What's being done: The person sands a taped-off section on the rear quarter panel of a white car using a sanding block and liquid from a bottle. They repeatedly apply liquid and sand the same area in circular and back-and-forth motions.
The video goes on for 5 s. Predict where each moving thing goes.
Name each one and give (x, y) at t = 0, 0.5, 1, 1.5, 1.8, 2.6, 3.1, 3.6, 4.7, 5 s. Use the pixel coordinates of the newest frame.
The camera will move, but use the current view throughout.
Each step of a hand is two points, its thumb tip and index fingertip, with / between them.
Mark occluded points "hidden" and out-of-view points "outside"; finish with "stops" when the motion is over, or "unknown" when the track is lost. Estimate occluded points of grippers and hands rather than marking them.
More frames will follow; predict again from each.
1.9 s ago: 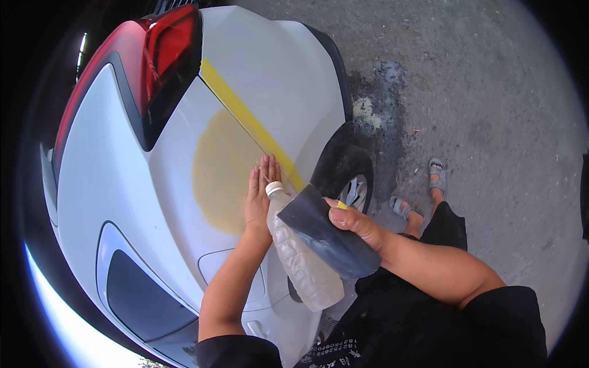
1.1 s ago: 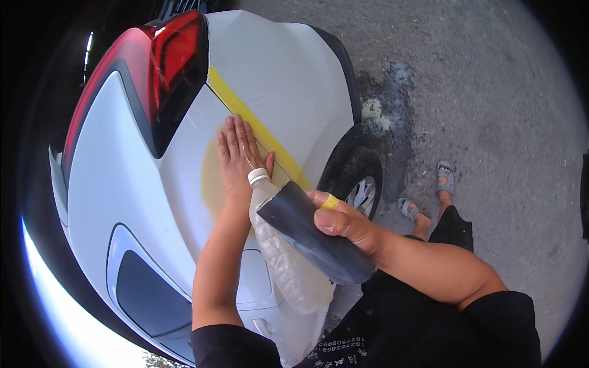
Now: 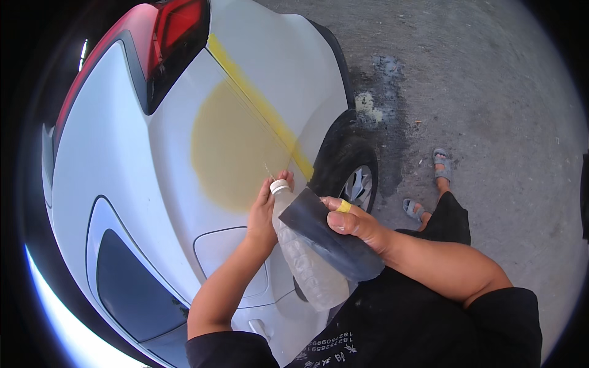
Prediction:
clear plastic water bottle: (308, 258) (248, 308) (277, 311) (310, 293) (287, 299) (294, 297) (314, 293) (315, 295) (329, 282) (364, 296)
dark sandpaper sheet: (329, 237) (263, 287) (290, 279) (325, 278) (303, 281) (315, 274) (329, 278) (331, 276) (378, 263) (371, 266)
left hand: (293, 201)/(296, 171) (215, 227)/(185, 207) (226, 154)/(192, 124) (280, 216)/(278, 187) (240, 161)/(206, 135) (268, 149)/(250, 115) (298, 234)/(293, 208) (289, 243)/(285, 218) (318, 268)/(320, 257) (352, 276)/(368, 256)
right hand: (327, 215)/(304, 213) (250, 275)/(235, 256) (277, 263)/(263, 247) (318, 264)/(301, 252) (292, 273)/(276, 253) (309, 262)/(286, 245) (323, 266)/(306, 255) (324, 265)/(311, 252) (370, 268)/(367, 219) (359, 279)/(370, 227)

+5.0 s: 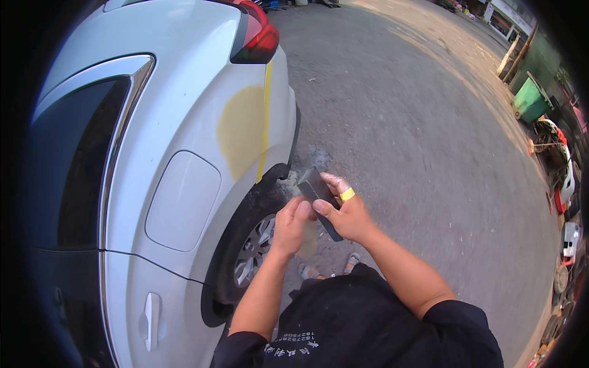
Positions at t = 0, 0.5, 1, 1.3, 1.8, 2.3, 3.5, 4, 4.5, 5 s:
clear plastic water bottle: (306, 241) (309, 253) (301, 249) (298, 249) (294, 252) (302, 246) (276, 240) (295, 251) hidden hidden
dark sandpaper sheet: (319, 202) (308, 196) (303, 212) (303, 206) (292, 204) (285, 196) (279, 198) (288, 227) (293, 231) (299, 236)
gray-green sanding block: hidden (297, 192) (311, 198) (335, 186) (358, 174) (333, 213) (317, 247) (308, 202) (310, 210) (315, 214)
left hand: (307, 204)/(313, 204) (312, 201)/(308, 197) (296, 212)/(305, 210) (290, 207)/(298, 214) (282, 204)/(290, 201) (275, 198)/(283, 194) (265, 195)/(273, 190) (280, 202)/(295, 188) (284, 210)/(299, 192) (288, 216)/(304, 194)
right hand: (315, 203)/(322, 176) (316, 219)/(312, 185) (313, 220)/(308, 181) (345, 182)/(335, 159) (372, 166)/(361, 149) (349, 199)/(330, 182) (340, 248)/(317, 226) (327, 194)/(319, 167) (331, 204)/(323, 179) (334, 207)/(327, 181)

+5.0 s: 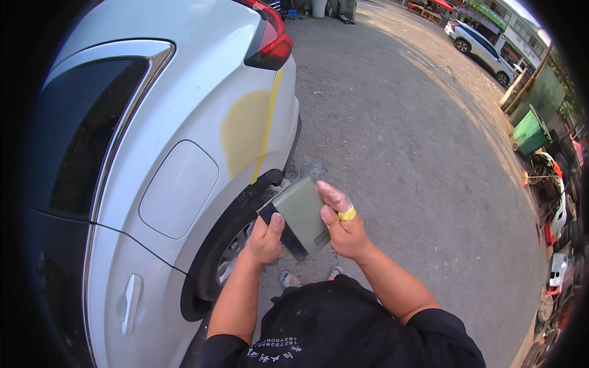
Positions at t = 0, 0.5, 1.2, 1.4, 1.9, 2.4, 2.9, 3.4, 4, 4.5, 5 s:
clear plastic water bottle: hidden hidden (280, 248) (274, 259) (283, 248) (289, 241) (323, 207) (358, 181) (271, 80) (195, 80) (192, 90)
dark sandpaper sheet: (285, 235) (276, 229) (278, 211) (286, 207) (307, 197) (327, 187) (343, 219) (390, 191) (377, 129) (281, 208) (231, 185)
gray-green sanding block: (303, 216) (296, 216) (293, 200) (284, 195) (302, 186) (338, 184) (345, 217) (392, 192) (382, 130) (285, 208) (238, 193)
left hand: (277, 214)/(295, 196) (292, 226)/(295, 200) (294, 208)/(295, 211) (283, 210)/(290, 223) (297, 204)/(299, 219) (285, 187)/(294, 190) (284, 147)/(299, 147) (342, 183)/(334, 168) (278, 110)/(270, 80) (210, 114)/(212, 84) (194, 108)/(203, 76)
right hand: (322, 211)/(317, 186) (314, 212)/(316, 182) (318, 213)/(318, 184) (298, 227)/(287, 202) (307, 218)/(296, 189) (333, 207)/(339, 168) (353, 205)/(342, 198) (397, 184)/(391, 172) (378, 141)/(382, 112) (281, 208)/(283, 191) (227, 211)/(239, 188)

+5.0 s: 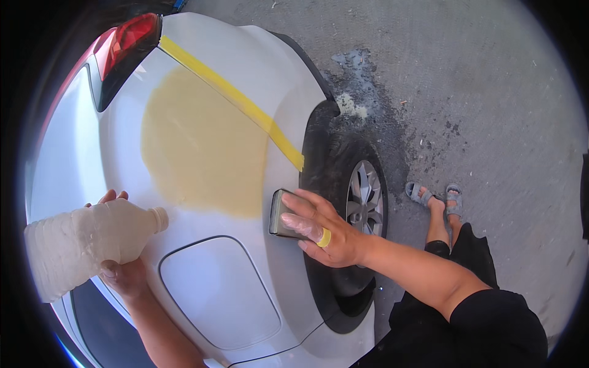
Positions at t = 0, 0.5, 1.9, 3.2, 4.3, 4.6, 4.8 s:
clear plastic water bottle: (92, 241) (103, 231) (104, 227) (106, 235) (107, 242) (110, 241) (112, 240)
dark sandpaper sheet: (272, 216) (263, 228) (251, 203) (254, 220) (257, 161) (262, 172) (255, 156)
gray-green sanding block: (291, 215) (280, 227) (264, 196) (267, 211) (270, 155) (275, 165) (267, 151)
left hand: (106, 261)/(91, 197) (100, 252)/(90, 192) (101, 248)/(87, 189) (104, 258)/(93, 196) (93, 252)/(86, 208) (98, 265)/(84, 211) (103, 268)/(84, 211)
right hand: (303, 242)/(282, 220) (288, 254)/(270, 232) (264, 243)/(263, 190) (266, 238)/(267, 185) (269, 187)/(272, 138) (272, 192)/(275, 146) (268, 186)/(271, 138)

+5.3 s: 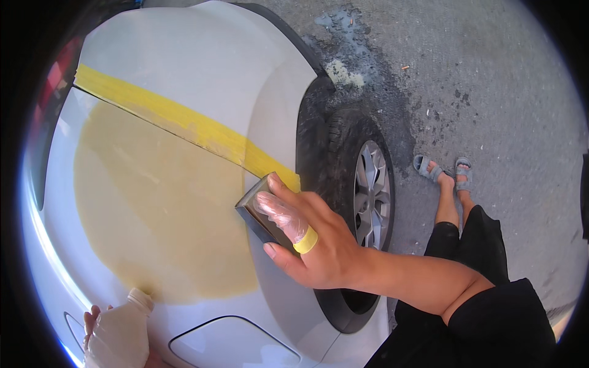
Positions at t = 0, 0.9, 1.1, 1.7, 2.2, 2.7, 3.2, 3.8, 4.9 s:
dark sandpaper sheet: (252, 224) (247, 203) (254, 244) (256, 260) (247, 229) (244, 234) (255, 284) (253, 268) (267, 329)
gray-green sanding block: (268, 211) (272, 197) (278, 239) (281, 254) (273, 221) (270, 228) (280, 279) (265, 243) (284, 309)
right hand: (270, 241)/(259, 187) (287, 222)/(257, 200) (294, 252)/(262, 246) (295, 266)/(264, 254) (290, 244)/(257, 225) (285, 253)/(254, 233) (292, 300)/(266, 288) (282, 276)/(256, 243) (291, 333)/(272, 312)

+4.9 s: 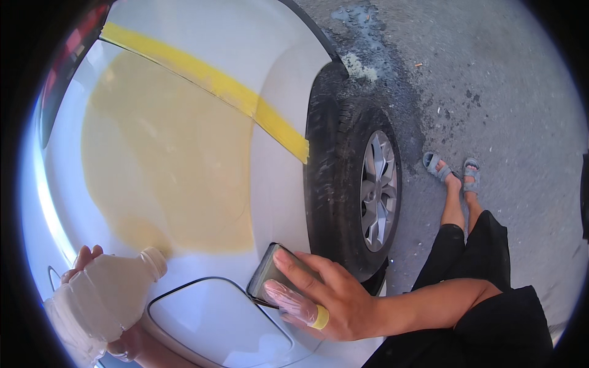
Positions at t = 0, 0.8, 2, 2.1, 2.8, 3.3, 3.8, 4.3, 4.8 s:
dark sandpaper sheet: (258, 299) (245, 235) (243, 164) (243, 221) (246, 185) (254, 287) (241, 180) (253, 242) (255, 182)
gray-green sanding block: (279, 278) (264, 213) (259, 153) (261, 199) (263, 169) (271, 259) (259, 162) (269, 217) (272, 159)
right hand: (284, 307)/(266, 277) (279, 254)/(257, 194) (269, 209)/(256, 149) (271, 243)/(254, 190) (271, 214)/(256, 153) (283, 289)/(265, 249) (271, 212)/(258, 144) (277, 252)/(258, 206) (286, 196)/(265, 146)

